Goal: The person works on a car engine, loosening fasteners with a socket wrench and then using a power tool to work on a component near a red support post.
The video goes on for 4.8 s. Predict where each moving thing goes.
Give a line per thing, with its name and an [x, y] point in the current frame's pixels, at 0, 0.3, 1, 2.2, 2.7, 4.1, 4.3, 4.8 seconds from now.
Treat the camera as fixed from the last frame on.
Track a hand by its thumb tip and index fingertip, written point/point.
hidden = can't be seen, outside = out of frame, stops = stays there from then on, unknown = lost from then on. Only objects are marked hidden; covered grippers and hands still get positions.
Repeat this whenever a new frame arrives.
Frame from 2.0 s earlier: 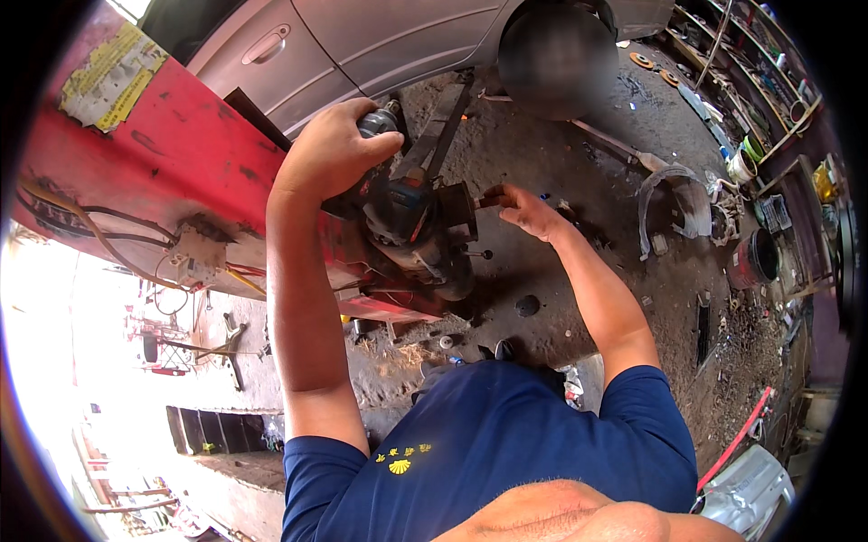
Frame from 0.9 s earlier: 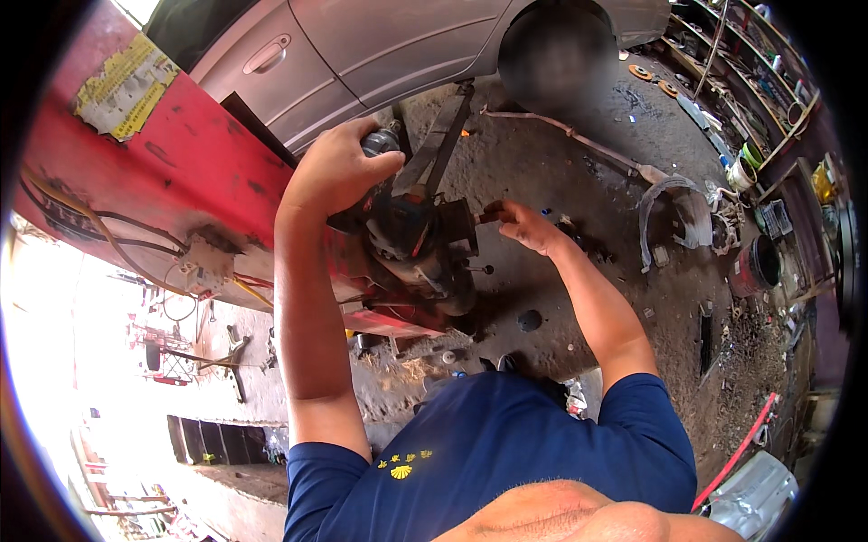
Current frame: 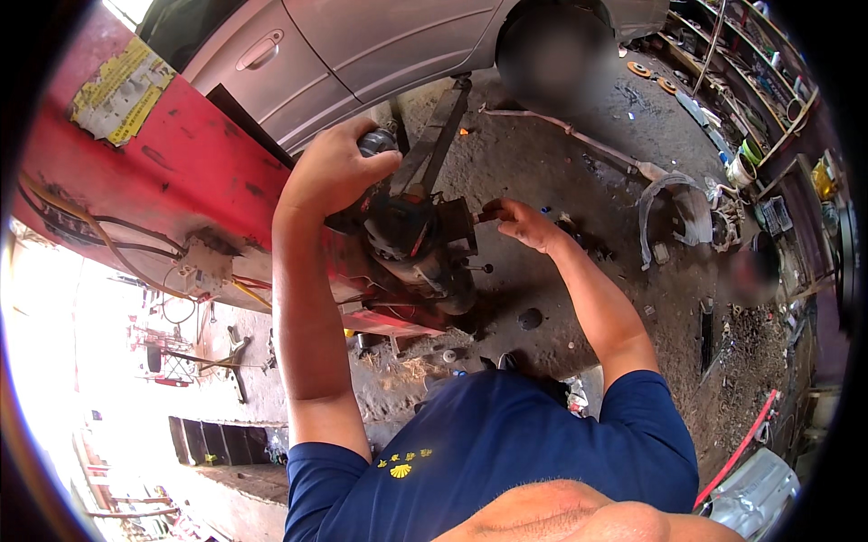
left hand: [396, 159]/[375, 138] [397, 159]/[378, 142] [394, 158]/[376, 143] [395, 158]/[376, 139] [393, 156]/[375, 140] [393, 164]/[375, 139] [417, 156]/[389, 146] [415, 158]/[392, 145]

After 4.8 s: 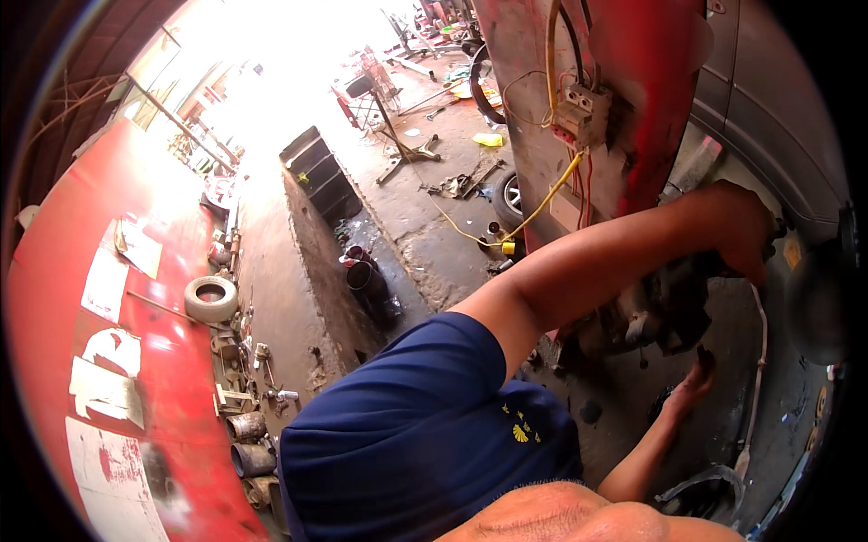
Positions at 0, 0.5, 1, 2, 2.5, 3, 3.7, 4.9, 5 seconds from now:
black and blue cordless impact wrench: [698, 268] [700, 267] [712, 269] [716, 265] [711, 268] [701, 266] [710, 266] [704, 269] [706, 274]

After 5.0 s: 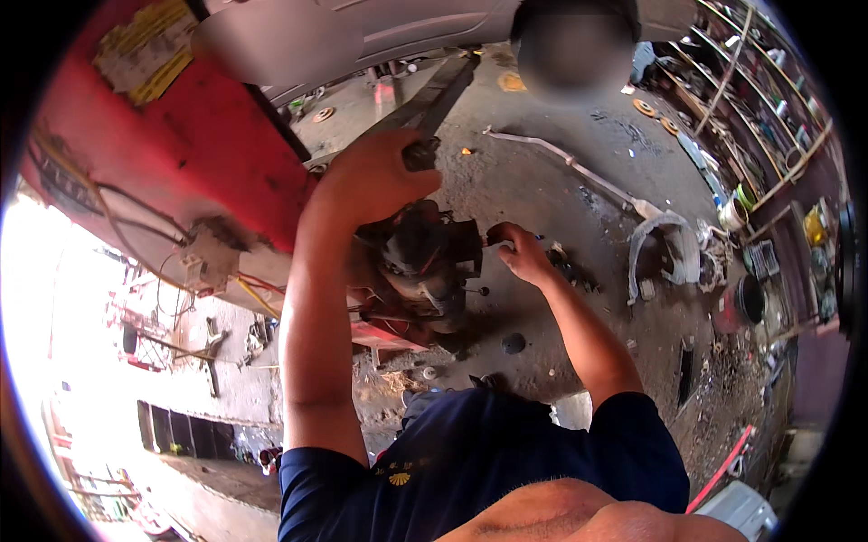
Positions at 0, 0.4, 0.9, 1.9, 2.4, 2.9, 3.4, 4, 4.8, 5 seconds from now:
black and blue cordless impact wrench: [404, 221] [401, 207] [374, 214] [400, 213] [389, 219] [408, 211] [416, 211] stops
left hand: [433, 179]/[415, 147] [416, 174]/[402, 142] [365, 158]/[360, 134] [417, 178]/[405, 149] [423, 182]/[407, 151] [453, 171]/[428, 153] [459, 168]/[434, 155] [464, 163]/[439, 152] stops
right hand: [501, 247]/[492, 234] [487, 243]/[487, 234] [464, 230]/[474, 229] [481, 237]/[485, 236] [489, 233]/[488, 234] [501, 224]/[495, 222] [504, 218]/[501, 218] stops

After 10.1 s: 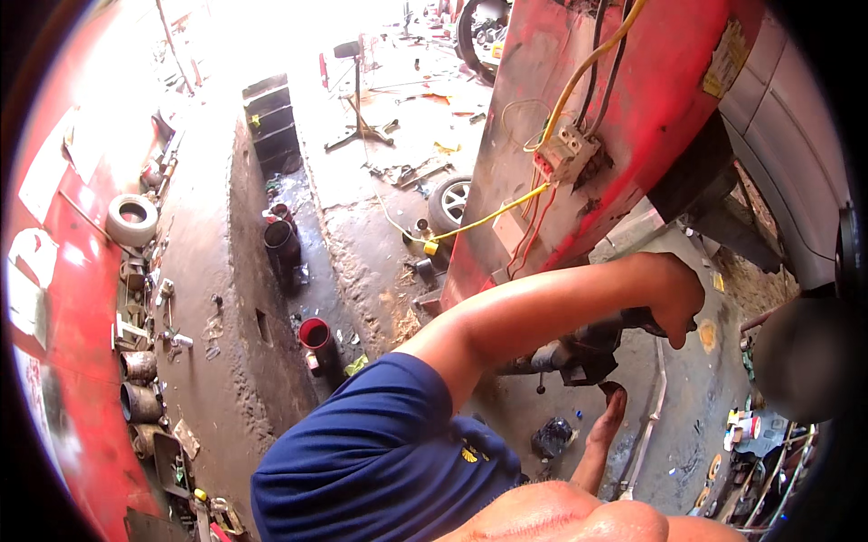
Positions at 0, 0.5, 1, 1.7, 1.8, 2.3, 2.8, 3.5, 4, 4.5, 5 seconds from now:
left hand: [670, 343]/[666, 318] [672, 345]/[669, 318] [673, 344]/[670, 317] [670, 343]/[668, 316] [663, 337]/[668, 309] [655, 324]/[663, 300] [667, 336]/[667, 309] stops
right hand: [620, 393]/[609, 386] [620, 393]/[611, 384] [617, 394]/[609, 385] [611, 396]/[608, 386] [605, 394]/[603, 386] [594, 383]/[595, 379] [609, 389]/[604, 379] [610, 389]/[605, 380] [611, 390]/[607, 381] [609, 392]/[606, 382] [601, 390]/[601, 385]

